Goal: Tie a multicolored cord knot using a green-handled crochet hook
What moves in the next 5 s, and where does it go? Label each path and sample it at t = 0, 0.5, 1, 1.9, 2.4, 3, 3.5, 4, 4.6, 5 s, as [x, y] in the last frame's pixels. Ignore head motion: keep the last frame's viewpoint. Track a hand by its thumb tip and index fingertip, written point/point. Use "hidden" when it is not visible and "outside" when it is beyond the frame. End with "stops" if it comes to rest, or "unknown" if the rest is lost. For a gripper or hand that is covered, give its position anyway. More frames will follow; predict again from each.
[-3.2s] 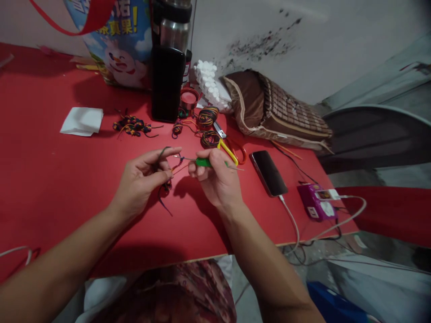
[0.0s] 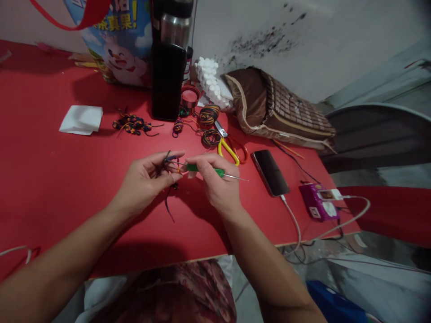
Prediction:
green-handled crochet hook: [204, 170] [204, 167] [202, 166] [204, 168] [209, 168] [211, 166] [211, 167] [211, 168] [212, 175] [211, 178]
multicolored cord knot piece: [176, 174] [180, 180] [183, 185] [178, 181] [175, 172] [174, 173] [174, 171] [173, 171] [171, 167] [171, 167]
left hand: [189, 175]/[185, 153] [190, 181]/[186, 147] [192, 192]/[182, 139] [186, 179]/[188, 150] [183, 168]/[178, 134] [178, 174]/[176, 133] [174, 171]/[174, 132] [171, 171]/[174, 133] [168, 170]/[174, 133] [166, 169]/[176, 134]
right hand: [196, 160]/[187, 160] [201, 156]/[192, 159] [204, 152]/[192, 160] [206, 153]/[195, 163] [208, 156]/[199, 164] [210, 154]/[201, 162] [210, 155]/[200, 163] [208, 157]/[198, 164] [200, 166]/[190, 169] [195, 169]/[184, 174]

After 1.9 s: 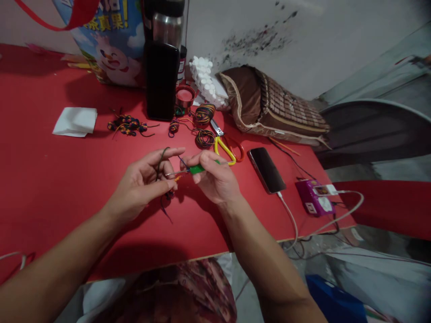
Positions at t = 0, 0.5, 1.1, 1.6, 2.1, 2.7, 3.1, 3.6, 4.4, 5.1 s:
green-handled crochet hook: [199, 168] [204, 167] [206, 166] [206, 166] [206, 167] [206, 174] [205, 177] [204, 181] [197, 195] [197, 185]
multicolored cord knot piece: [174, 181] [170, 173] [169, 173] [169, 171] [169, 172] [166, 168] stops
left hand: [182, 179]/[183, 150] [177, 168]/[172, 135] [174, 174]/[170, 134] [169, 171]/[168, 132] [167, 172]/[168, 133] [164, 171]/[168, 134] [162, 169]/[170, 134] [161, 170]/[170, 138] [161, 170]/[173, 143] [161, 166]/[166, 140]
right hand: [200, 153]/[190, 163] [202, 155]/[194, 164] [205, 153]/[195, 162] [204, 154]/[195, 162] [202, 157]/[193, 164] [195, 166]/[185, 169] [190, 168]/[179, 174] [186, 173]/[175, 178] [175, 184]/[167, 186] [174, 179]/[167, 178]

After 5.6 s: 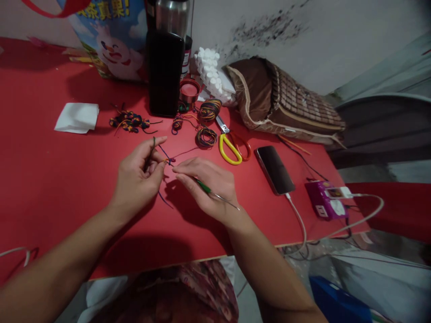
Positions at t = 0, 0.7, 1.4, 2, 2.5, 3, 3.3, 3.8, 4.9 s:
green-handled crochet hook: [203, 187] [199, 198] [207, 181] [209, 180] [207, 182] [205, 182] [209, 175] [206, 174] [186, 194]
left hand: [163, 163]/[167, 138] [163, 167]/[175, 147] [164, 163]/[175, 142] [164, 163]/[172, 140] [164, 164]/[172, 142] [165, 162]/[166, 139] [166, 161]/[166, 139] [170, 160]/[162, 137] [172, 160]/[162, 135]
right hand: [179, 178]/[171, 176] [174, 184]/[165, 180] [184, 167]/[178, 169] [187, 167]/[177, 167] [184, 171]/[173, 170] [183, 169]/[174, 167] [187, 162]/[177, 164] [185, 161]/[178, 164] [170, 181]/[166, 169]

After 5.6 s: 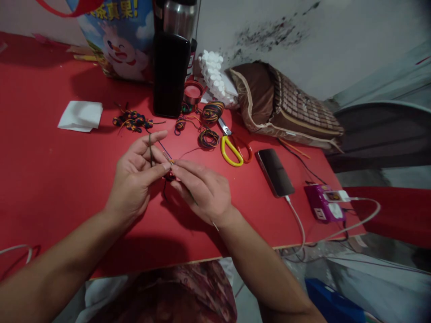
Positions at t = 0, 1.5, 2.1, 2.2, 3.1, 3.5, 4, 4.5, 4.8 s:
green-handled crochet hook: [191, 195] [194, 193] [195, 194] [194, 193] [170, 192] [166, 180] [170, 157] [191, 175] [199, 180]
multicolored cord knot piece: [170, 170] [176, 171] [176, 172] [177, 173] [180, 171] [178, 174] [177, 175] [174, 167] [178, 162]
left hand: [177, 161]/[167, 132] [178, 170]/[162, 119] [182, 169]/[178, 133] [181, 169]/[182, 138] [175, 169]/[194, 165] [179, 167]/[190, 168] [178, 164]/[181, 173] [170, 167]/[181, 161] [175, 163]/[183, 153]
right hand: [174, 183]/[169, 170] [175, 187]/[177, 158] [178, 181]/[177, 167] [178, 180]/[176, 167] [184, 175]/[178, 167] [187, 169]/[186, 174] [189, 167]/[190, 169] [176, 185]/[178, 168] [187, 170]/[180, 166]

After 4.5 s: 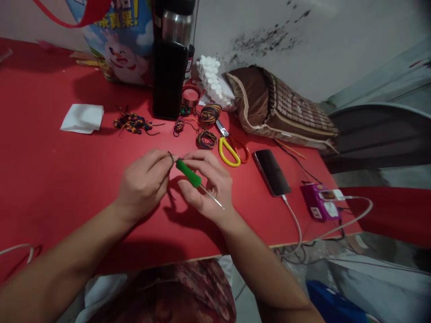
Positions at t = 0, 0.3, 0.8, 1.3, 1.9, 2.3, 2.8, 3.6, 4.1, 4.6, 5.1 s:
green-handled crochet hook: [189, 174] [197, 179] [199, 177] [210, 162] [210, 161] [207, 162] [209, 163] [199, 173] [191, 183] [190, 196] [196, 192]
multicolored cord knot piece: [172, 167] [176, 162] [173, 163] [181, 169] [180, 170] [178, 170] [175, 173] [171, 170] [168, 174] [173, 178] [176, 178]
left hand: [169, 167]/[179, 161] [173, 163]/[181, 153] [169, 155]/[169, 132] [179, 167]/[177, 137] [181, 163]/[178, 141] [184, 168]/[177, 141] [183, 167]/[177, 137] [181, 163]/[173, 136] [180, 164]/[179, 148] [182, 175]/[186, 155] [183, 172]/[186, 155]
right hand: [174, 183]/[177, 167] [185, 169]/[178, 166] [188, 170]/[179, 164] [201, 152]/[193, 165] [201, 151]/[195, 166] [197, 153]/[193, 172] [199, 153]/[195, 171] [187, 166]/[178, 166] [179, 181]/[171, 171] [177, 175]/[173, 174] [179, 167]/[183, 172]

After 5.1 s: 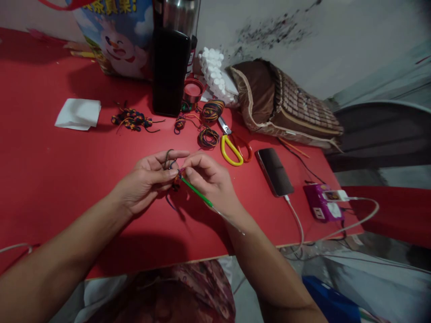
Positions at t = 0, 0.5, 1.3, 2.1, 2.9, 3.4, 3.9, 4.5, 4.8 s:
green-handled crochet hook: [198, 193] [199, 195] [201, 184] [200, 177] [212, 176] [214, 174] [212, 178] [218, 176] [219, 175]
multicolored cord knot piece: [177, 179] [178, 180] [176, 177] [174, 176] [177, 169] [178, 169] [178, 167] [173, 166] [173, 165]
left hand: [184, 172]/[187, 154] [188, 174]/[188, 155] [187, 169]/[185, 151] [184, 167]/[182, 150] [185, 164]/[178, 143] [185, 165]/[176, 139] [185, 162]/[175, 154] [179, 157]/[174, 156] [179, 157]/[174, 156]
right hand: [180, 167]/[184, 172] [180, 175]/[179, 169] [181, 166]/[185, 168] [179, 168]/[184, 162] [187, 166]/[189, 162] [190, 164]/[191, 162] [188, 166]/[187, 163] [195, 162]/[194, 162] [196, 161]/[196, 160]

